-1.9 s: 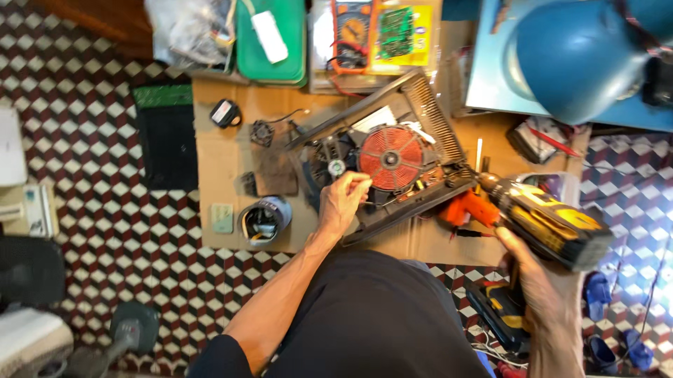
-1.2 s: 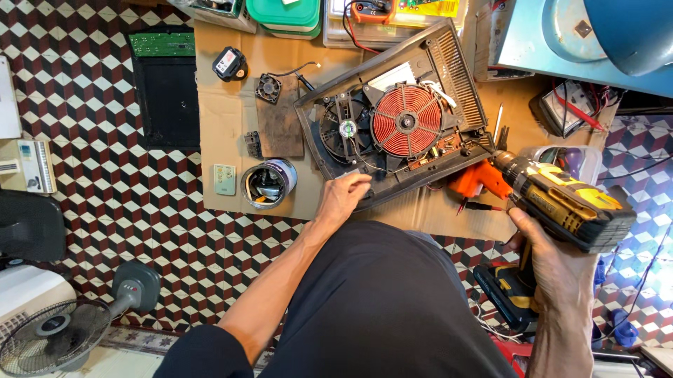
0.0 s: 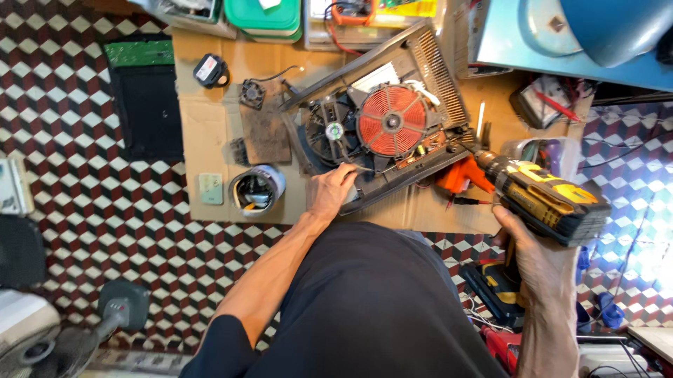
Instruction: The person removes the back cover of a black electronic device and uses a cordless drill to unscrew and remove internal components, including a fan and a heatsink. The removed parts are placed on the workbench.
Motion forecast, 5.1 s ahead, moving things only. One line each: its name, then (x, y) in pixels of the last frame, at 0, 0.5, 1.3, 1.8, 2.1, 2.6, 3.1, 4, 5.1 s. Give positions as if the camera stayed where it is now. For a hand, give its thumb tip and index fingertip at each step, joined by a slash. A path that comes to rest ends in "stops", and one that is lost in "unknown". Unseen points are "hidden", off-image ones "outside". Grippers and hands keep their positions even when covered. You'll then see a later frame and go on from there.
yellow and black cordless drill: (547, 204) (539, 189) (521, 161) (517, 139) (512, 132) (520, 140) (534, 152) (418, 107) (392, 95)
left hand: (354, 176)/(352, 169) (381, 174)/(377, 152) (397, 167)/(370, 101) (399, 164)/(372, 100) (399, 162)/(373, 99) (441, 122)/(443, 116) (449, 123)/(446, 118) (348, 107)/(341, 92) (352, 103)/(344, 92)
right hand: (495, 209)/(510, 193) (496, 196)/(505, 184) (482, 177)/(489, 166) (480, 156)/(496, 127) (477, 151)/(488, 123) (483, 154)/(491, 146) (493, 171)/(507, 164) (381, 131)/(398, 127) (366, 128)/(377, 114)

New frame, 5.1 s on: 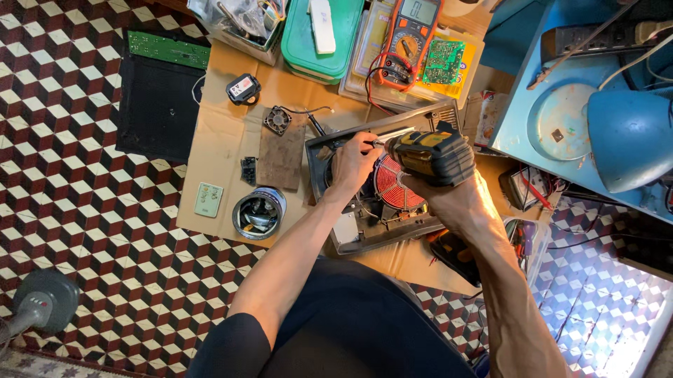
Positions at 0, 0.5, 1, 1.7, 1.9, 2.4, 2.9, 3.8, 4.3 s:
yellow and black cordless drill: (434, 160) (432, 163) (437, 168) (548, 334) (544, 337) (534, 326) (536, 330) (510, 317) (518, 320)
round copper induction coil: (397, 183) (397, 183) (397, 183) (397, 183) (397, 183) (397, 183) (404, 167) (411, 170) (451, 147)
left hand: (380, 149)/(373, 137) (378, 148)/(375, 141) (381, 149)/(376, 143) (393, 221)/(391, 205) (420, 214)/(423, 155) (427, 207)/(446, 146) (394, 207)/(388, 196) (402, 189)/(391, 197) (476, 153)/(457, 159)
right hand: (405, 183)/(414, 171) (402, 183)/(412, 159) (404, 188)/(418, 172) (511, 319)/(519, 309) (509, 321)/(518, 309) (501, 313)/(508, 302) (499, 313)/(503, 305) (476, 309)/(482, 303) (483, 312)/(488, 304)

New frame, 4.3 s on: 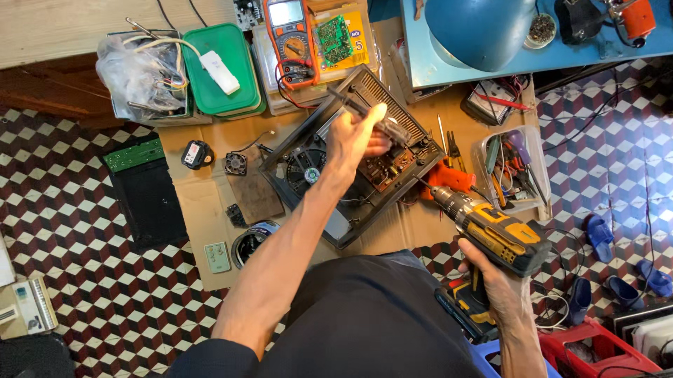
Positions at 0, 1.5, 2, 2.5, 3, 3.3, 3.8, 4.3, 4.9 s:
yellow and black cordless drill: (498, 235) (470, 212) (450, 186) (498, 195) (511, 186) (514, 184) (514, 183) (538, 171) (527, 142)
round copper induction coil: (370, 116) (345, 138) (345, 138) (345, 138) (345, 138) (345, 138) (345, 138) (341, 135) (361, 176)
left hand: (379, 110)/(374, 123) (326, 172)/(322, 165) (371, 181)/(364, 169) (375, 171)/(369, 173) (378, 164)/(374, 166) (378, 166)/(374, 169) (352, 156)/(336, 152) (329, 146)/(301, 148) (352, 199)/(334, 187)
right hand: (463, 244)/(468, 234) (442, 222)/(446, 217) (423, 199)/(429, 192) (468, 212)/(471, 214) (497, 211)/(497, 207) (498, 208)/(500, 207) (501, 208)/(498, 196) (515, 193)/(514, 193) (500, 167)/(500, 156)

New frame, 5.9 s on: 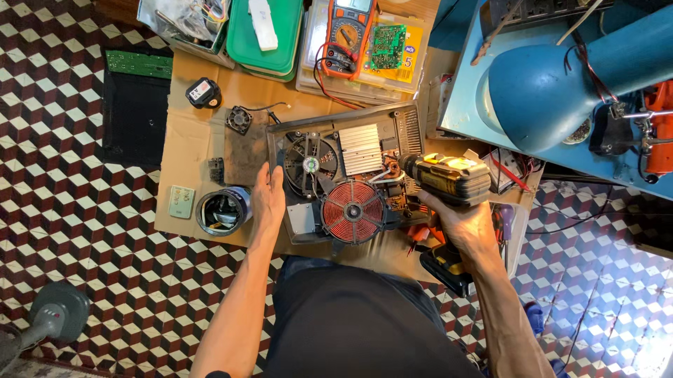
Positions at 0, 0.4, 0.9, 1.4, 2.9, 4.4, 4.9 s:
yellow and black cordless drill: (450, 181) (432, 172) (413, 153) (409, 156) (439, 170) (437, 146) (432, 141)
left hand: (279, 171)/(264, 165) (268, 180)/(264, 178) (265, 179)/(262, 177) (266, 183)/(264, 183) (372, 160)/(371, 157) (351, 145)/(353, 145) (346, 150)/(349, 150)
right hand: (420, 195)/(433, 184) (407, 190)/(422, 172) (389, 174)/(399, 153) (384, 172)/(396, 154) (402, 180)/(421, 168) (406, 163)/(421, 141) (399, 155)/(413, 135)

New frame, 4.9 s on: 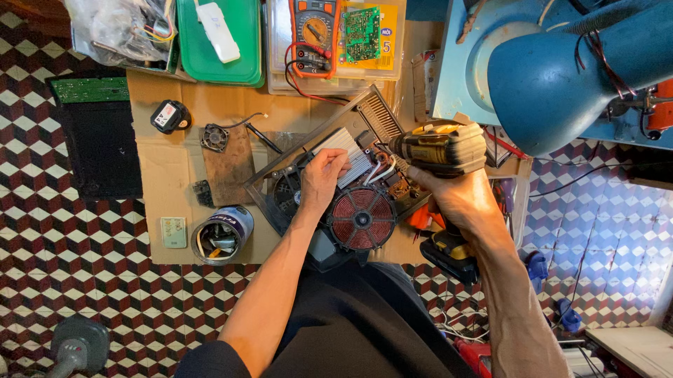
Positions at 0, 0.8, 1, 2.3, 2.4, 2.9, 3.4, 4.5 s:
yellow and black cordless drill: (444, 150) (439, 152) (441, 154) (511, 213) (515, 213) (522, 214) (517, 217) (512, 204)
round copper induction coil: (362, 218) (362, 218) (362, 218) (362, 218) (362, 218) (366, 216) (361, 214) (309, 261)
left hand: (343, 156)/(346, 154) (290, 152)/(294, 150) (303, 158)/(306, 156) (387, 164)/(386, 162) (381, 171)/(382, 168) (383, 174)/(385, 170) (358, 179)/(353, 171) (300, 286)/(302, 272)
right hand: (409, 170)/(420, 142) (407, 174)/(419, 149) (408, 175)/(420, 148) (470, 224)/(475, 217) (473, 224)/(476, 219) (479, 224)/(479, 222) (472, 229)/(478, 218) (475, 218)/(485, 191)

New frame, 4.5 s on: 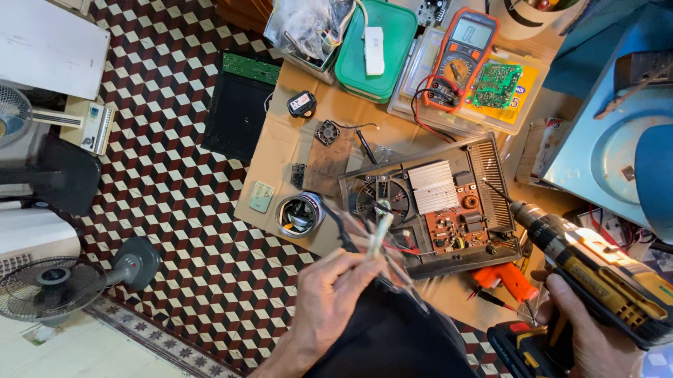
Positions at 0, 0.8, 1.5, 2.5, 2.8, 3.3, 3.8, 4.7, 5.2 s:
yellow and black cordless drill: (599, 279) (591, 290) (555, 259) (545, 245) (532, 230) (537, 208) (534, 209) (561, 270) (558, 303)
round copper induction coil: (379, 255) (317, 142) (323, 134) stops
left hand: (373, 267)/(377, 257) (342, 122)/(331, 126) (458, 197)/(459, 183) (461, 193)/(457, 186) (461, 193)/(457, 188) (416, 198)/(420, 193) (411, 190)/(413, 192) (429, 189)/(433, 186) (439, 200)/(444, 201)
right hand: (553, 278)/(570, 259) (536, 285)/(540, 281) (515, 257)/(518, 249) (502, 244)/(512, 238) (492, 236)/(506, 228) (498, 215)/(514, 193) (495, 215)/(511, 196) (517, 273)/(521, 264) (525, 304)/(522, 284)

